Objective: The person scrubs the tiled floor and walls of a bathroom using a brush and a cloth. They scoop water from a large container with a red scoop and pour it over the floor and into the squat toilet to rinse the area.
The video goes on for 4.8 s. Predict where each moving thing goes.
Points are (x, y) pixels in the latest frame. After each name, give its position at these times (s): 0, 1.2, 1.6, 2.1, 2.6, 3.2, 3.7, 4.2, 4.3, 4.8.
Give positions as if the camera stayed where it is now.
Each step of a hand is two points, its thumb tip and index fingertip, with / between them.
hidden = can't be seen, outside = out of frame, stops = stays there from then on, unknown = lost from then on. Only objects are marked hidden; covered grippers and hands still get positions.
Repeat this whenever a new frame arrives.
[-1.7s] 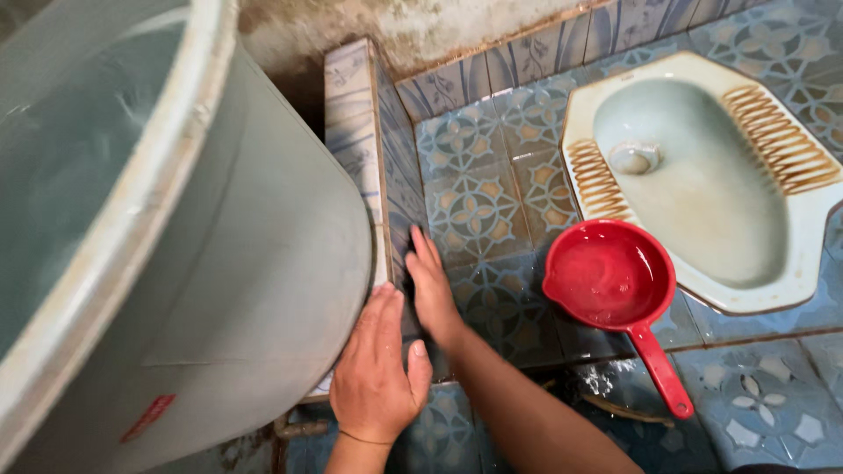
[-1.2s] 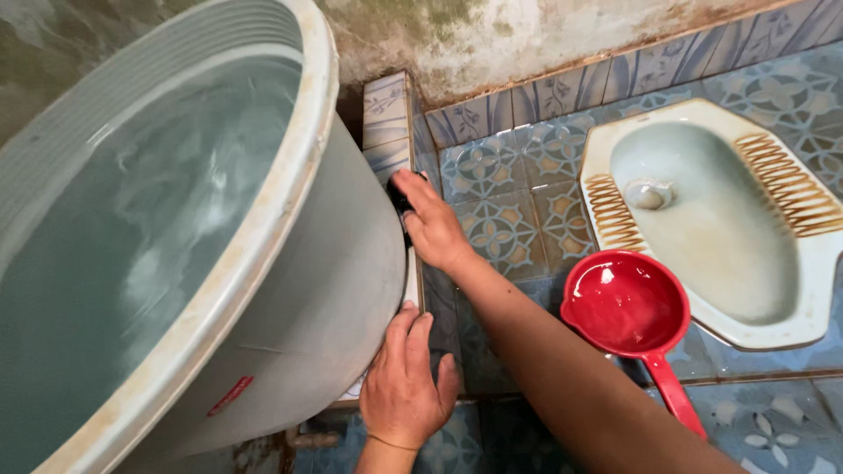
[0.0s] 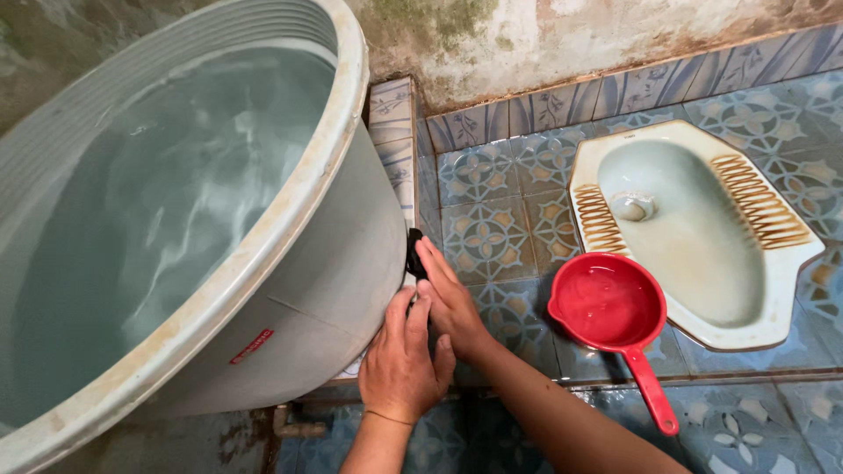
red plastic water scoop: (609, 307) (609, 307) (609, 307) (609, 307) (609, 307) (609, 307) (609, 307) (609, 307) (609, 307) (567, 296)
black cloth: (415, 252) (417, 247) (418, 250) (418, 255) (419, 260) (422, 231) (510, 283) (589, 309) (589, 309) (565, 294)
left hand: (445, 338)/(422, 294) (459, 348)/(432, 300) (461, 345)/(433, 295) (465, 349)/(435, 297) (464, 348)/(437, 296) (465, 353)/(439, 301) (455, 350)/(433, 305) (451, 343)/(432, 304) (448, 342)/(430, 304) (433, 341)/(419, 312)
right hand: (423, 278)/(421, 240) (424, 265)/(426, 232) (424, 308)/(425, 270) (434, 306)/(427, 272) (426, 281)/(427, 245) (426, 247)/(425, 213) (521, 263)/(518, 257) (629, 293)/(668, 296) (629, 332)/(670, 345) (603, 337)/(608, 339)

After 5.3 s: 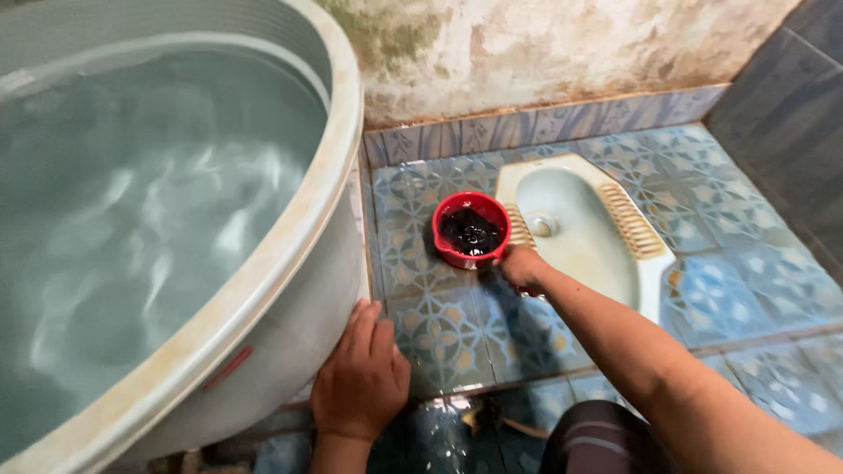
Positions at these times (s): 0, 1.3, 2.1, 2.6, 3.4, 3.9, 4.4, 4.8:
red plastic water scoop: (472, 233) (473, 201) stops
black cloth: (470, 232) (333, 153) (318, 160) (311, 168) (308, 120) (316, 159) (377, 185) (357, 132)
left hand: (393, 347)/(386, 323) (391, 369)/(385, 358) (377, 352)/(377, 323) (369, 213)/(347, 184) (387, 223)/(352, 177) (390, 231)/(363, 185) (386, 232)/(364, 190) (387, 232)/(365, 191)
right hand: (495, 262)/(498, 268) (341, 171)/(338, 161) (337, 173)/(328, 157) (332, 174)/(324, 164) (317, 137)/(315, 122) (334, 156)/(326, 143) (372, 183)/(374, 187) (361, 148)/(361, 143)

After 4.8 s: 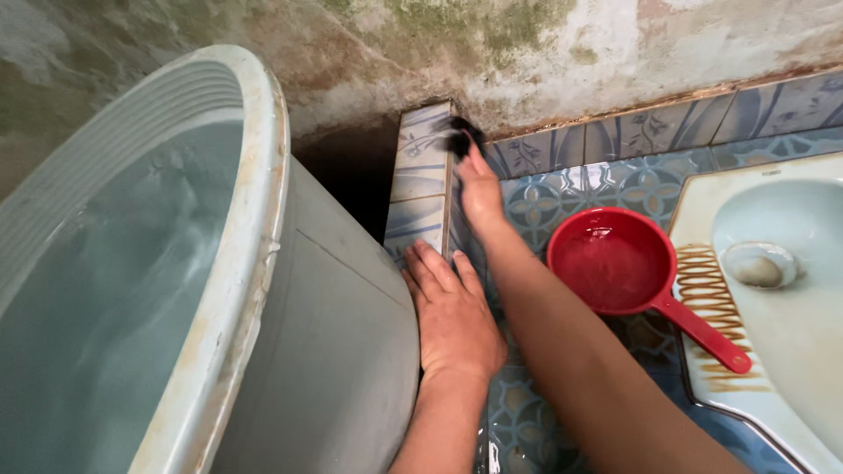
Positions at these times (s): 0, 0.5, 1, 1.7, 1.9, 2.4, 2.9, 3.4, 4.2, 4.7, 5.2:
black cloth: (462, 138) (487, 197) (471, 223) (475, 343) (487, 325) (467, 263) (450, 242) (471, 312) (506, 364) (493, 427) outside
left hand: (479, 307)/(453, 247) (479, 304)/(453, 244) (475, 296)/(448, 244) (481, 290)/(462, 250) (470, 340)/(453, 292) (460, 418)/(461, 349) (462, 419)/(462, 348) (478, 427)/(475, 354) (506, 429)/(488, 356) (512, 438)/(488, 360) (520, 441)/(501, 364)
right hand: (465, 161)/(467, 152) (484, 205)/(475, 209) (477, 233)/(461, 228) (473, 298)/(462, 301) (467, 342)/(454, 329) (470, 283)/(462, 266) (473, 260)/(459, 265) (496, 348)/(455, 333) (496, 384)/(479, 368) (503, 421)/(483, 418) outside/(492, 463)

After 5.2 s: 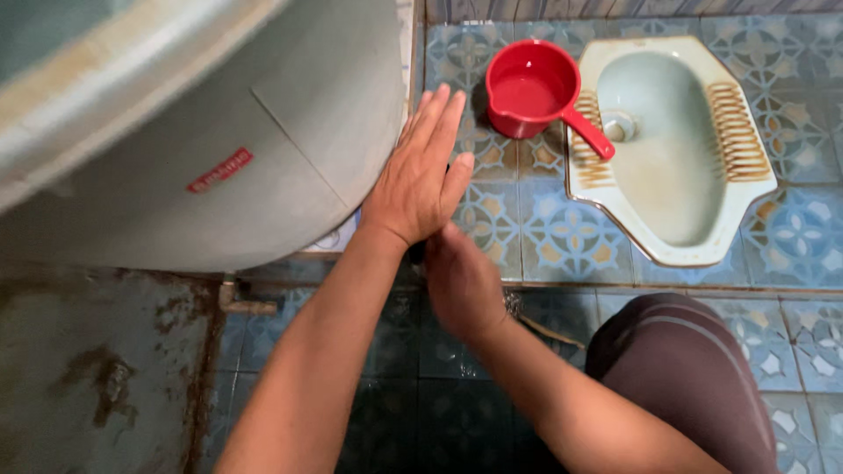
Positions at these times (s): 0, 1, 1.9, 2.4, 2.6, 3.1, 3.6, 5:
black cloth: (418, 253) (427, 282) (501, 94) (496, 88) (509, 136) (402, 282) (400, 315) (315, 254)
left hand: (468, 157)/(456, 93) (472, 158)/(466, 98) (469, 149)/(455, 97) (469, 133)/(455, 55) (465, 158)/(441, 87) (325, 323)/(312, 307) (367, 284)/(376, 274) (353, 233)/(365, 229)
right hand: (448, 237)/(431, 222) (435, 280)/(437, 264) (514, 106)/(502, 96) (497, 95)/(482, 66) (493, 150)/(474, 103) (429, 236)/(434, 228) (313, 323)/(334, 318) (367, 236)/(340, 197)

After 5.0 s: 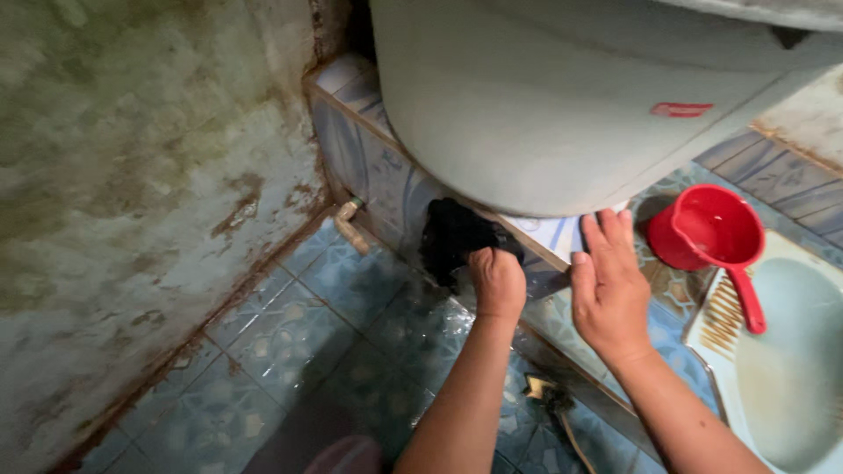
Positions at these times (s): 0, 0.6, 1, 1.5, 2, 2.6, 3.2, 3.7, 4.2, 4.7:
red plastic water scoop: (711, 230) (711, 230) (705, 237) (713, 258) (548, 354) (399, 309) (389, 306) stops
black cloth: (458, 238) (425, 230) (423, 221) (444, 217) (362, 188) (333, 179) (385, 273) (396, 280) (347, 144) (308, 99)
left hand: (502, 249)/(506, 253) (462, 237)/(464, 246) (451, 233)/(454, 237) (452, 223)/(450, 236) (328, 157)/(348, 168) (319, 155)/(332, 183) (390, 286)/(388, 291) (397, 272)/(403, 278) (383, 162)/(386, 167) (345, 113)/(341, 109)
right hand: (581, 257)/(588, 220) (629, 250)/(631, 231) (717, 300)/(744, 312) (721, 337)/(723, 336) (649, 430)/(621, 404) (439, 366)/(440, 361) (419, 329)/(423, 303) (493, 265)/(480, 244) (542, 259)/(531, 252) (530, 251)/(525, 244)

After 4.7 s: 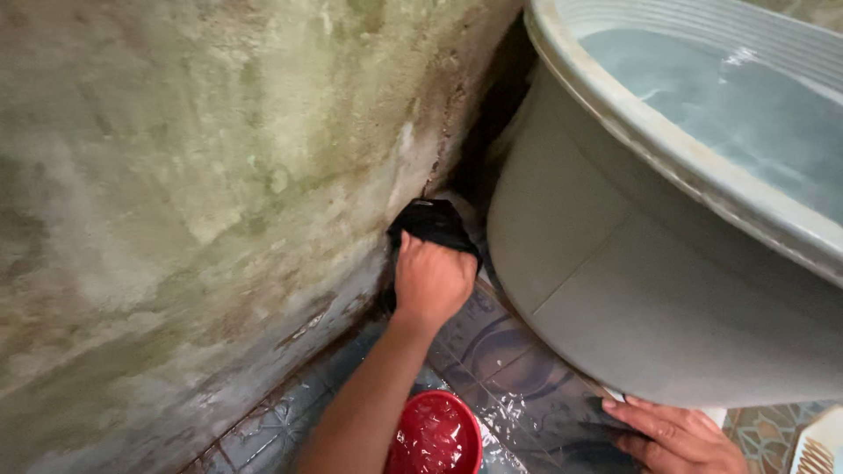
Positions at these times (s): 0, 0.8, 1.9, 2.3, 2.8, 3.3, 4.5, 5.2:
black cloth: (432, 229) (408, 261) (394, 295) (391, 295) (381, 306) (381, 307) (405, 364) (375, 354)
left hand: (468, 255)/(460, 245) (434, 277)/(434, 277) (409, 311)/(397, 305) (398, 298)/(398, 301) (391, 304)/(395, 309) (395, 310)/(397, 312) (352, 320)/(387, 316) (352, 337)/(356, 336)
right hand: (631, 452)/(626, 441) (638, 436)/(631, 416) (687, 447)/(659, 410) (680, 454)/(652, 424) (690, 458)/(667, 419) (705, 466)/(673, 440) (658, 450)/(645, 427) (629, 430)/(623, 423)

